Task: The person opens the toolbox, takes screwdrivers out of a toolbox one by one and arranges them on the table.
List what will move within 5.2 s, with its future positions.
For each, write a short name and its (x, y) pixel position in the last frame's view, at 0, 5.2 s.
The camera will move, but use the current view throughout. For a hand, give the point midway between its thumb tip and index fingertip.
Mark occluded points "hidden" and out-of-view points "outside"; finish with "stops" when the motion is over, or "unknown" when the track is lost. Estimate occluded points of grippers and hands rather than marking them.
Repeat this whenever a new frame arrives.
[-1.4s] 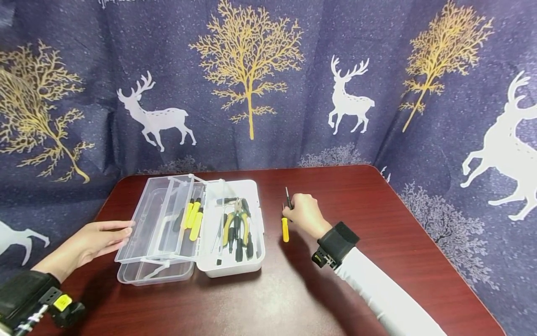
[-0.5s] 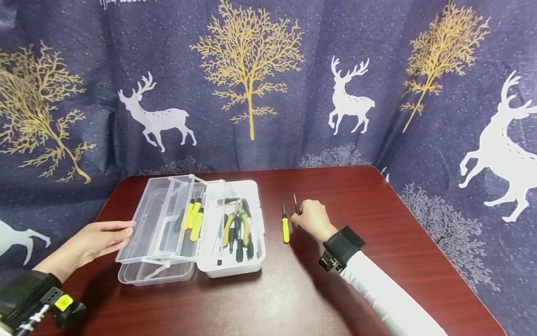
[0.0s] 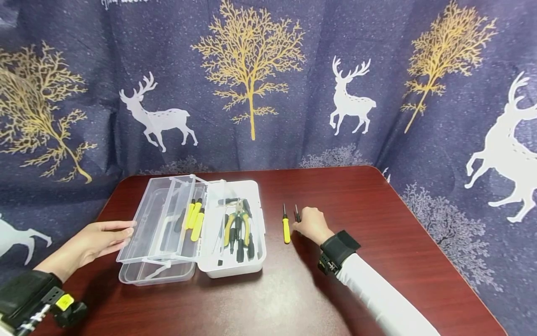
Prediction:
black-handled screwdriver: (298, 217) (298, 228)
right hand: (298, 227) (196, 224)

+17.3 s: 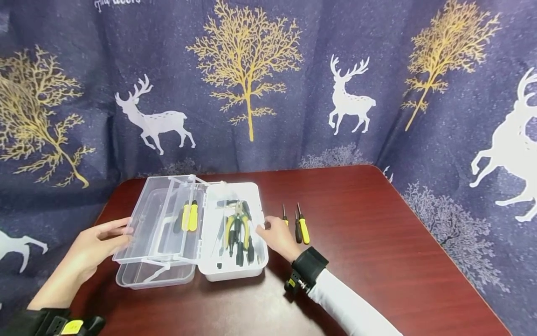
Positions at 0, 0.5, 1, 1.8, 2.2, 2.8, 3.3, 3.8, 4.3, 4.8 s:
right hand: (257, 229) (260, 230) (259, 229) (256, 228) (249, 204) (198, 215) (195, 217) (192, 212) stops

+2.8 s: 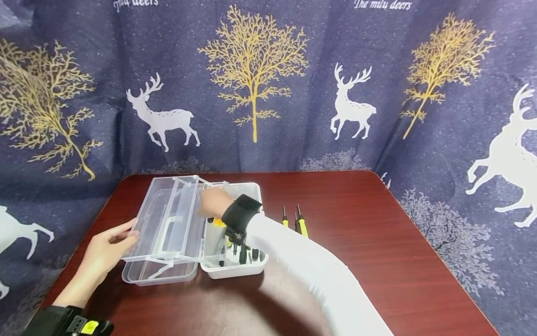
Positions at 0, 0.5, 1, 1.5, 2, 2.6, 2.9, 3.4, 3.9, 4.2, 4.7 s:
black-handled screwdriver: hidden hidden hidden hidden hidden hidden hidden (211, 202) (228, 195) (241, 195) (265, 203)
right hand: (204, 211) (200, 213) (197, 208) (197, 208) (195, 205) (194, 206) (199, 207) (208, 210) (233, 209) (244, 210) (266, 208)

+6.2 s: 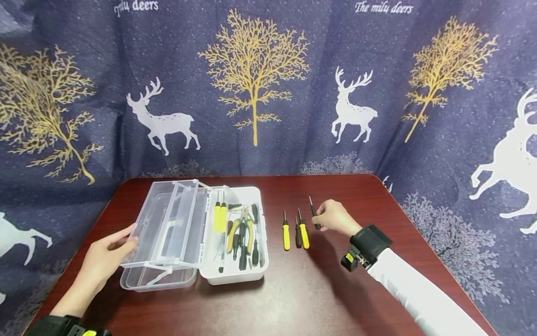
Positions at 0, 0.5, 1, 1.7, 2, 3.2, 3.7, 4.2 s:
black-handled screwdriver: (315, 214) (324, 214) (322, 216) (315, 226) (315, 228) stops
right hand: (315, 220) (325, 222) (323, 224) (317, 235) (317, 237) (316, 239) (315, 239) (314, 228)

